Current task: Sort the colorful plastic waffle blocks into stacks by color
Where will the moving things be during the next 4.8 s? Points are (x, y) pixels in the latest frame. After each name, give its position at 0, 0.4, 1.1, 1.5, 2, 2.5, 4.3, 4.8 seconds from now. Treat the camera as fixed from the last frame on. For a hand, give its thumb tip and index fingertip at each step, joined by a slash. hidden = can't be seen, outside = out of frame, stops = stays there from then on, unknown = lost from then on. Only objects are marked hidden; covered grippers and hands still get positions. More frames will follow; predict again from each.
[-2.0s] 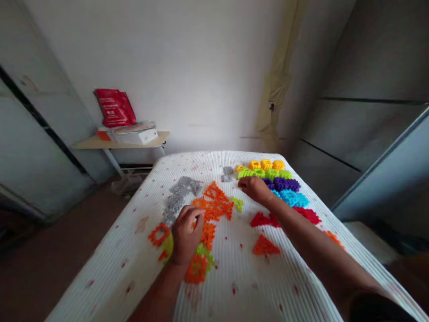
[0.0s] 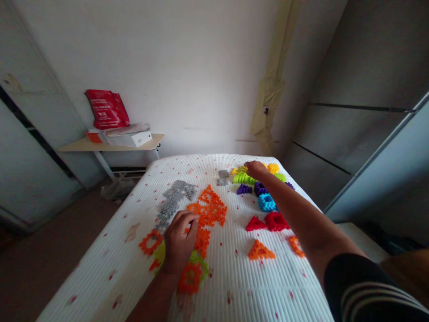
lime green solid square block: hidden hidden (183, 256) (183, 256) (183, 255) (185, 235) (277, 174) (279, 176)
left hand: (195, 220)/(199, 220) (194, 220)/(199, 220) (170, 216)/(174, 214) (177, 267)/(180, 257) (178, 267)/(180, 251) (177, 241)/(175, 242) unknown
right hand: (250, 170)/(246, 167) (246, 173)/(245, 171) (244, 178)/(240, 171) (237, 252)/(234, 251) (219, 300)/(225, 304) (222, 288)/(219, 294) (279, 177)/(278, 169) (277, 171)/(279, 168)

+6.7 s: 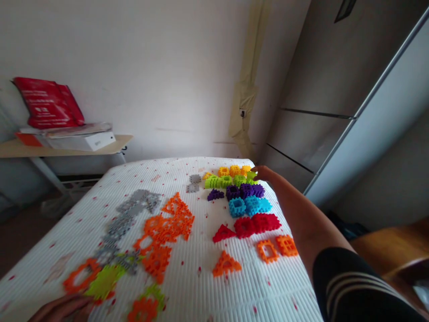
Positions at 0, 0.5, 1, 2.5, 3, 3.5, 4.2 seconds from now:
lime green solid square block: (251, 175) (249, 180) (247, 184) hidden hidden hidden hidden
lime green solid square block: (105, 282) (105, 282) (112, 274) (239, 169) (251, 176) (251, 181) hidden
lime green square frame block: (125, 262) (125, 262) (125, 262) (125, 262) (125, 262) (122, 266) (117, 247)

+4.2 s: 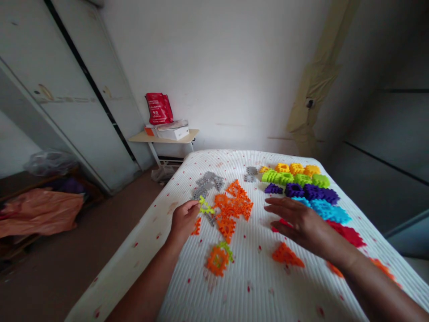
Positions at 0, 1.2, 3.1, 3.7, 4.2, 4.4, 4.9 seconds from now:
lime green square frame block: (205, 206) (243, 204) hidden hidden hidden hidden hidden
lime green square frame block: (226, 251) (226, 251) (228, 252) (231, 231) (233, 238) (236, 243) (292, 171)
left hand: (200, 205)/(202, 204) (221, 219)/(223, 208) (223, 254)/(225, 248) (222, 232)/(227, 234) (222, 239)/(230, 244) (224, 242)/(232, 247) (217, 230)/(221, 225)
right hand: (275, 223)/(264, 211) (251, 207)/(251, 204) (249, 264)/(252, 274) (250, 247)/(248, 233) (245, 256)/(238, 223) (242, 257)/(232, 231) (290, 179)/(288, 167)

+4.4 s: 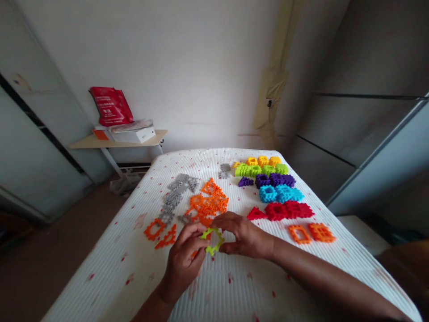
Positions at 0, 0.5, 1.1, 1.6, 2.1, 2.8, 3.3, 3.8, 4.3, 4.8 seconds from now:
lime green square frame block: (213, 241) (259, 164) (259, 166) (259, 167) hidden hidden hidden hidden hidden hidden
orange square frame block: (155, 229) (155, 229) (155, 229) (155, 229) (155, 229) (159, 228) (175, 229) (156, 251) stops
orange triangle block: (168, 238) hidden hidden hidden hidden (169, 235) (176, 240) (169, 255) stops
pile of gray waffle blocks: (176, 193) (176, 193) (176, 193) (176, 193) (176, 193) (176, 193) (176, 193) (181, 195) (175, 206) (180, 204)
pile of orange waffle blocks: (208, 202) (208, 202) (208, 202) (208, 202) (208, 202) (208, 202) (208, 202) (207, 207) (196, 226) (194, 235)
left hand: (201, 243)/(210, 246) (193, 233)/(197, 227) (193, 232)/(197, 226) (194, 232)/(196, 227) (191, 231)/(197, 227) (167, 230)/(157, 212) (173, 215)/(169, 200) (189, 180)/(186, 174) (183, 192)/(187, 188) (150, 208)/(151, 203)
right hand: (221, 253)/(208, 230) (257, 171)/(256, 160) (259, 170)/(256, 162) (259, 171)/(256, 163) (260, 168)/(257, 161) (220, 312)/(213, 297) (207, 286)/(199, 264) (205, 192)/(212, 183) (186, 212)/(191, 198) (208, 263)/(204, 244)

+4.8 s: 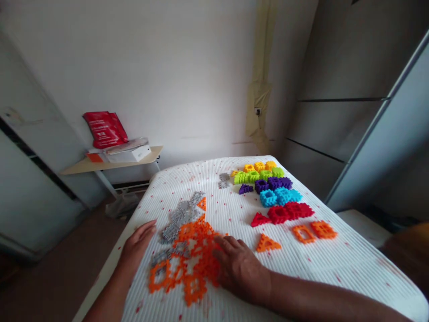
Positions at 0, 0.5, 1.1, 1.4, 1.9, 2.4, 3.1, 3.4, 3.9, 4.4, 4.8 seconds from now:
left hand: (155, 227)/(155, 222) (162, 246)/(161, 235) (161, 247)/(158, 237) (158, 248)/(157, 237) (156, 249)/(157, 239) (154, 251)/(157, 240) (154, 252)/(158, 241) (179, 239)/(184, 235) (206, 230)/(204, 221) (189, 221)/(193, 213) (194, 236)/(191, 228)
right hand: (219, 276)/(213, 257) (215, 288)/(208, 268) (218, 285)/(214, 280) (220, 285)/(214, 283) (224, 287)/(223, 289) (222, 287)/(222, 288) (224, 276)/(216, 263) (224, 275)/(223, 278) stops

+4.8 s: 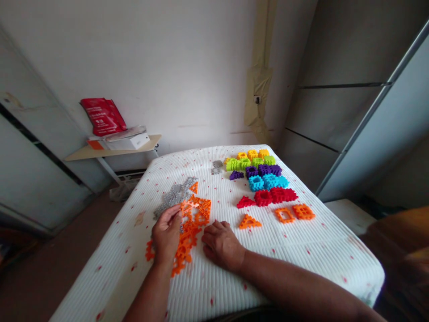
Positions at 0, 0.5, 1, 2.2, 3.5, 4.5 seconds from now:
orange square frame block: (190, 208) (189, 210) (192, 210) (280, 215) stops
orange triangle block: hidden hidden hidden hidden (197, 204) (205, 202)
left hand: (181, 213)/(180, 207) (188, 215)/(182, 204) (194, 219)/(189, 205) (182, 216)/(183, 211) (195, 208)/(192, 209) (206, 213)/(205, 212)
right hand: (206, 249)/(208, 248) (208, 226)/(202, 223) (203, 221)/(200, 217) (256, 226)/(254, 224) (253, 222)/(251, 223) (231, 215)/(228, 210)

